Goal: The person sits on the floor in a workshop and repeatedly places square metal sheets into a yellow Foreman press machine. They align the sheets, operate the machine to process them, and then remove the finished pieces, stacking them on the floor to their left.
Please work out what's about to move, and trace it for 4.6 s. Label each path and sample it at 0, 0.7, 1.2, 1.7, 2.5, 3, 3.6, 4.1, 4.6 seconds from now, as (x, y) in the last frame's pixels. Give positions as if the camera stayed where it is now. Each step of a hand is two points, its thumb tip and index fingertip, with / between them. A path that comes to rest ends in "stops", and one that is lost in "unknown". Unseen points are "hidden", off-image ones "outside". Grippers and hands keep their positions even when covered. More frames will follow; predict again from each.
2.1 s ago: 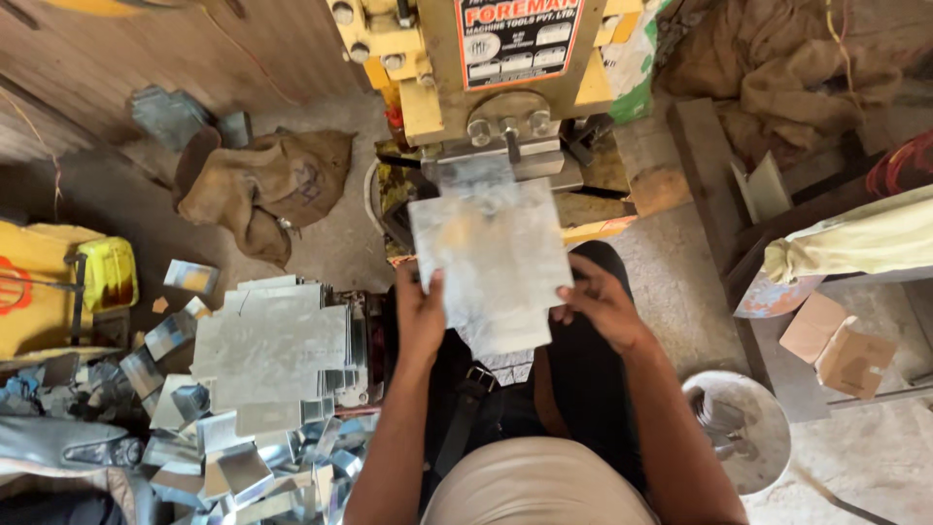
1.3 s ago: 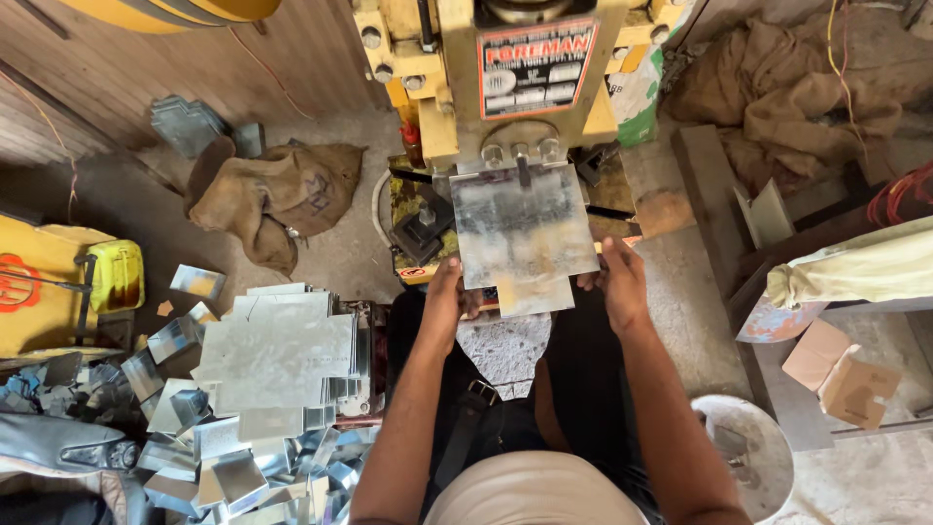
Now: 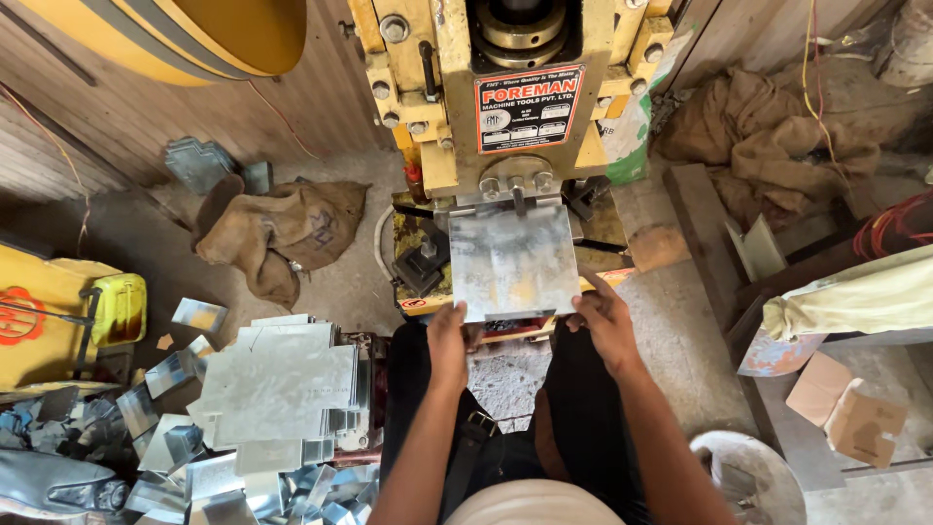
notched galvanized metal sheet: (513, 260) (520, 254) (522, 248) (526, 249) (523, 243) (516, 229) (525, 249) (519, 227) (522, 225)
left hand: (459, 305)/(468, 301) (440, 299)/(469, 298) (456, 286)/(506, 314) (494, 299)/(488, 282) (521, 327)/(527, 321) (510, 249)/(517, 259) (457, 280)/(479, 267) (479, 273)/(461, 244) (485, 263)/(448, 238)
right hand: (575, 302)/(578, 272) (610, 262)/(585, 268) (596, 246)/(584, 244) (547, 297)/(533, 308) (545, 284)/(540, 290) (593, 279)/(556, 291) (567, 268)/(589, 240) (558, 259)/(576, 227) (557, 253)/(588, 222)

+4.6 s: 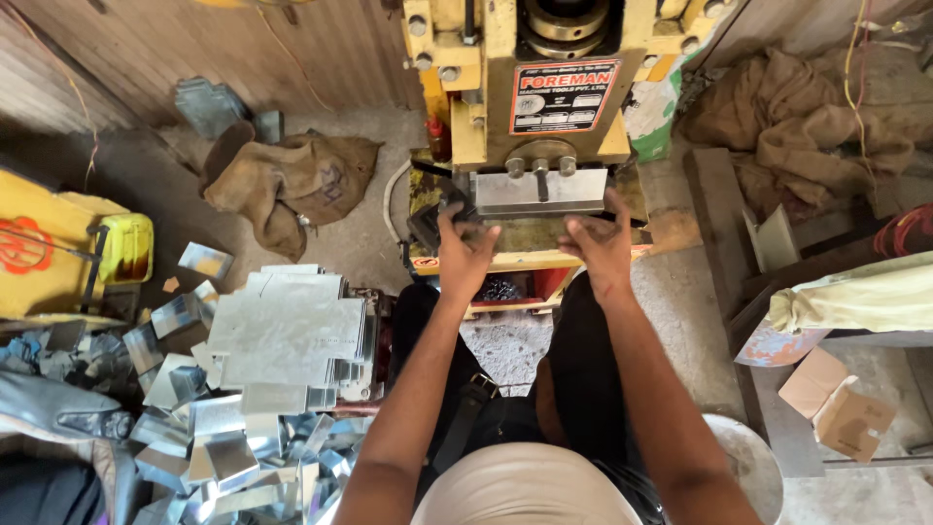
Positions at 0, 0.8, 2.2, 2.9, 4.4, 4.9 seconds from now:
notched galvanized metal sheet: (539, 194) (476, 284) hidden hidden hidden hidden
notched galvanized metal sheet: (287, 332) (287, 332) (432, 284) (539, 243) (541, 241) (533, 236)
left hand: (498, 230)/(462, 203) (506, 335)/(504, 323) (374, 304)/(364, 293) (488, 272)/(491, 269) (511, 263)/(500, 243) (481, 279)/(489, 274)
right hand: (573, 225)/(607, 195) (532, 305)/(537, 270) (528, 353)/(519, 301) (598, 260)/(606, 238) (632, 290)/(635, 274) (595, 273)/(600, 249)

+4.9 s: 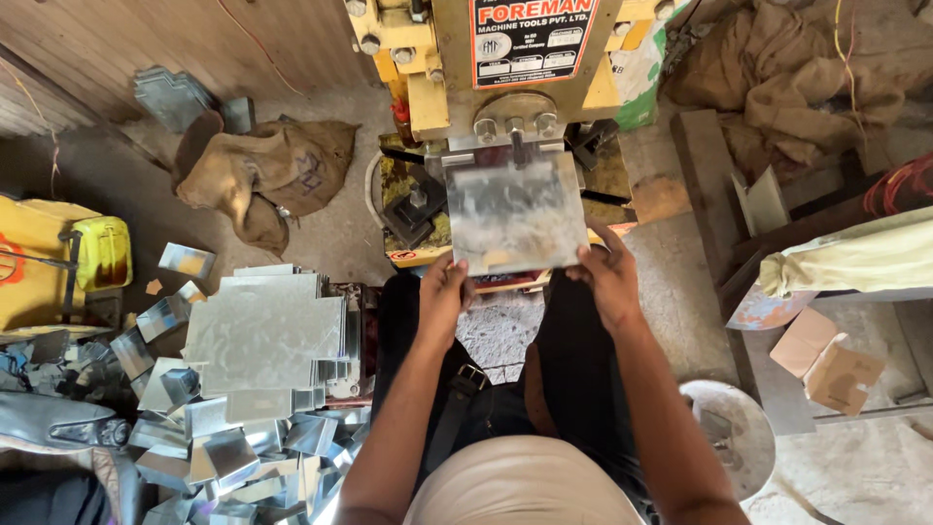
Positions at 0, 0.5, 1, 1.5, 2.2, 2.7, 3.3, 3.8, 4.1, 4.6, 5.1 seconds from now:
notched galvanized metal sheet: (516, 216) (513, 216) (506, 213) (503, 204) (516, 180) (528, 188) (525, 183) (520, 172) (526, 170) (523, 229) (259, 395)
left hand: (465, 262)/(473, 257) (431, 252)/(465, 264) (430, 260)/(483, 270) (469, 253)/(468, 239) (509, 260)/(510, 256) (517, 214)/(523, 238) (493, 252)/(467, 217) (473, 219)/(460, 196) (483, 211)/(449, 191) (489, 298)/(467, 259) (455, 306)/(459, 289)
right hand: (581, 252)/(585, 226) (605, 229)/(577, 227) (567, 210)/(551, 208) (522, 256)/(514, 257) (546, 247)/(534, 251) (618, 234)/(573, 233) (544, 233)/(591, 191) (550, 211)/(580, 177) (551, 204)/(595, 167) (592, 233)/(594, 224) (442, 412)/(425, 401)

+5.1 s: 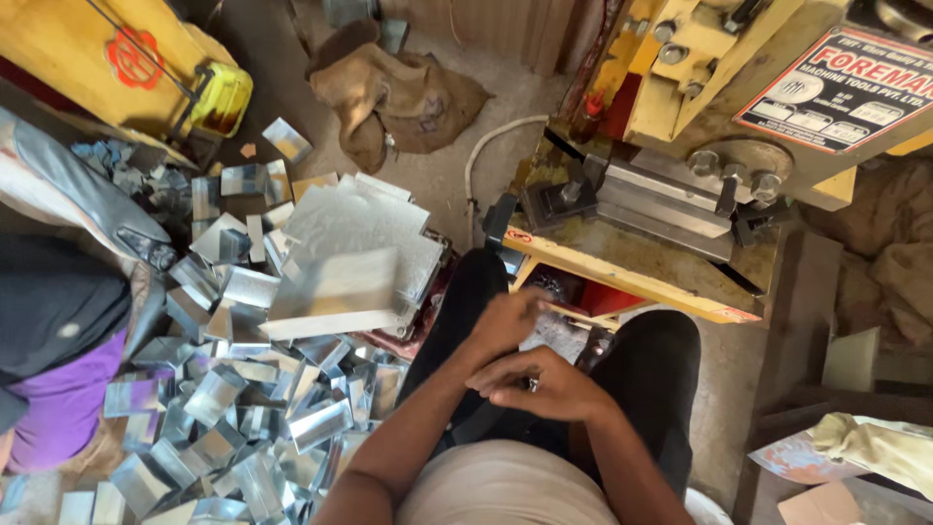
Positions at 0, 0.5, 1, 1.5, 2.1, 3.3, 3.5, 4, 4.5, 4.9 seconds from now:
notched galvanized metal sheet: (364, 233) (350, 241) (384, 230) (639, 284) (656, 258) (663, 253) (634, 255) (638, 253) (659, 248) (660, 243)
left hand: (534, 305)/(544, 292) (322, 246)/(273, 237) (346, 248)/(329, 236) (575, 278)/(570, 269) (569, 285)/(570, 262) (588, 302)/(609, 292) (592, 303)/(590, 272) (550, 275)/(555, 271) (574, 274)/(580, 262) (559, 259)/(575, 253)
right hand: (503, 391)/(485, 375) (571, 343)/(554, 330) (590, 333)/(581, 309) (674, 344)/(676, 328) (695, 310)/(689, 294) (628, 361)/(603, 356) (671, 394)/(648, 377) (659, 325)/(674, 303) (692, 319)/(697, 297) (731, 309)/(696, 286)

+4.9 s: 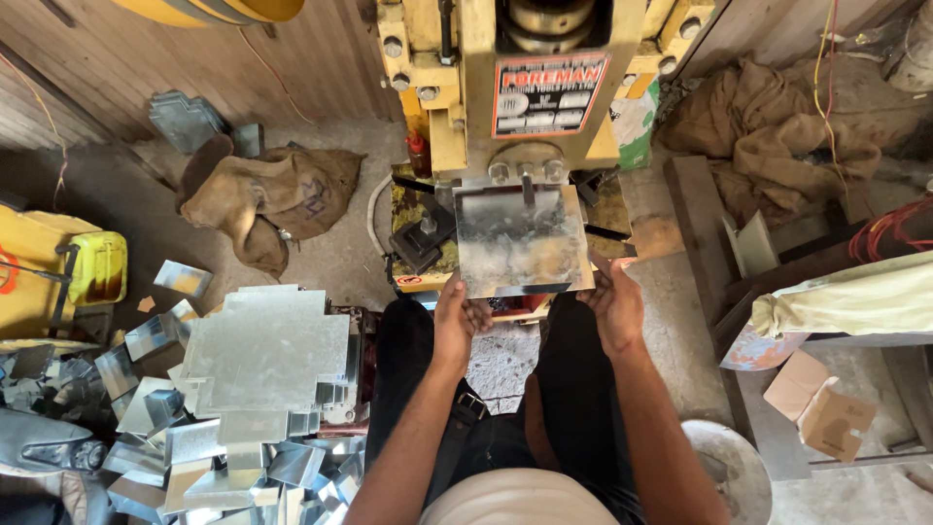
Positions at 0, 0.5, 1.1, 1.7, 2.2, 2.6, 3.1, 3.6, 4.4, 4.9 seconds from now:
notched galvanized metal sheet: (522, 239) (523, 229) (522, 230) (523, 226) (526, 211) (542, 292) (526, 219) (526, 205) (539, 231) (389, 327)
left hand: (456, 284)/(472, 270) (462, 273)/(510, 289) (494, 274)/(489, 257) (508, 309)/(515, 302) (523, 236)/(536, 257) (471, 272)/(504, 285) (493, 265)/(466, 237) (486, 245)/(462, 214) (504, 278)/(473, 248) (497, 354)/(495, 338)
right hand: (619, 262)/(586, 252) (587, 222)/(577, 220) (548, 274)/(537, 283) (545, 269)/(535, 274) (598, 271)/(563, 275) (622, 256)/(578, 236) (559, 262)/(588, 232) (567, 238)/(584, 221) (600, 243)/(600, 232) (477, 351)/(446, 345)

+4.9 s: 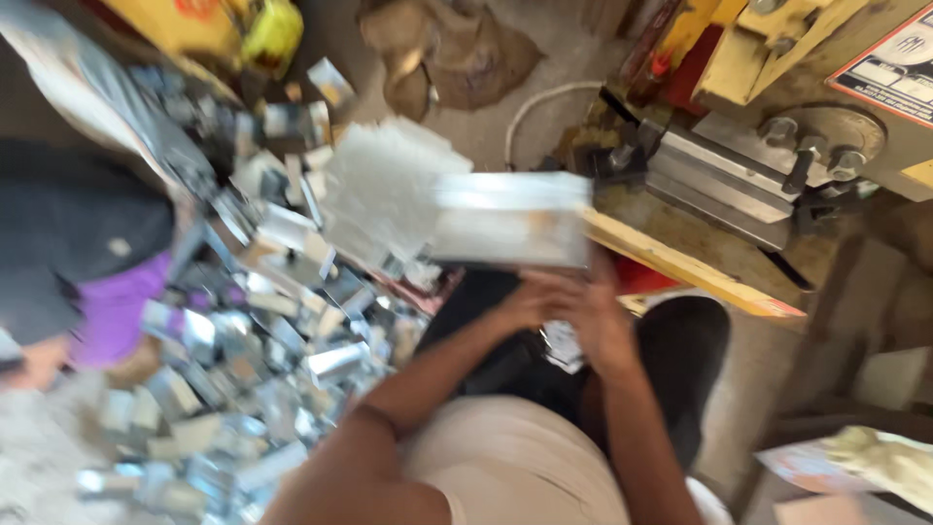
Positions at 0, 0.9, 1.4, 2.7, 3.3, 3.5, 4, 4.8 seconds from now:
notched galvanized metal sheet: (391, 190) (380, 181) (373, 183) (680, 235) (709, 222) (685, 233) (685, 244) (679, 231)
left hand: (584, 307)/(592, 293) (340, 179)/(292, 167) (329, 195)/(307, 186) (592, 243)/(604, 239) (573, 210)/(600, 231) (579, 211)/(606, 248) (639, 274)/(644, 245) (592, 244)/(603, 242)
right hand: (597, 292)/(562, 269) (537, 292)/(515, 277) (542, 299)/(519, 293) (719, 291)/(738, 271) (799, 306)/(757, 266) (789, 281)/(732, 252) (614, 422)/(584, 393) (710, 309)/(727, 286)

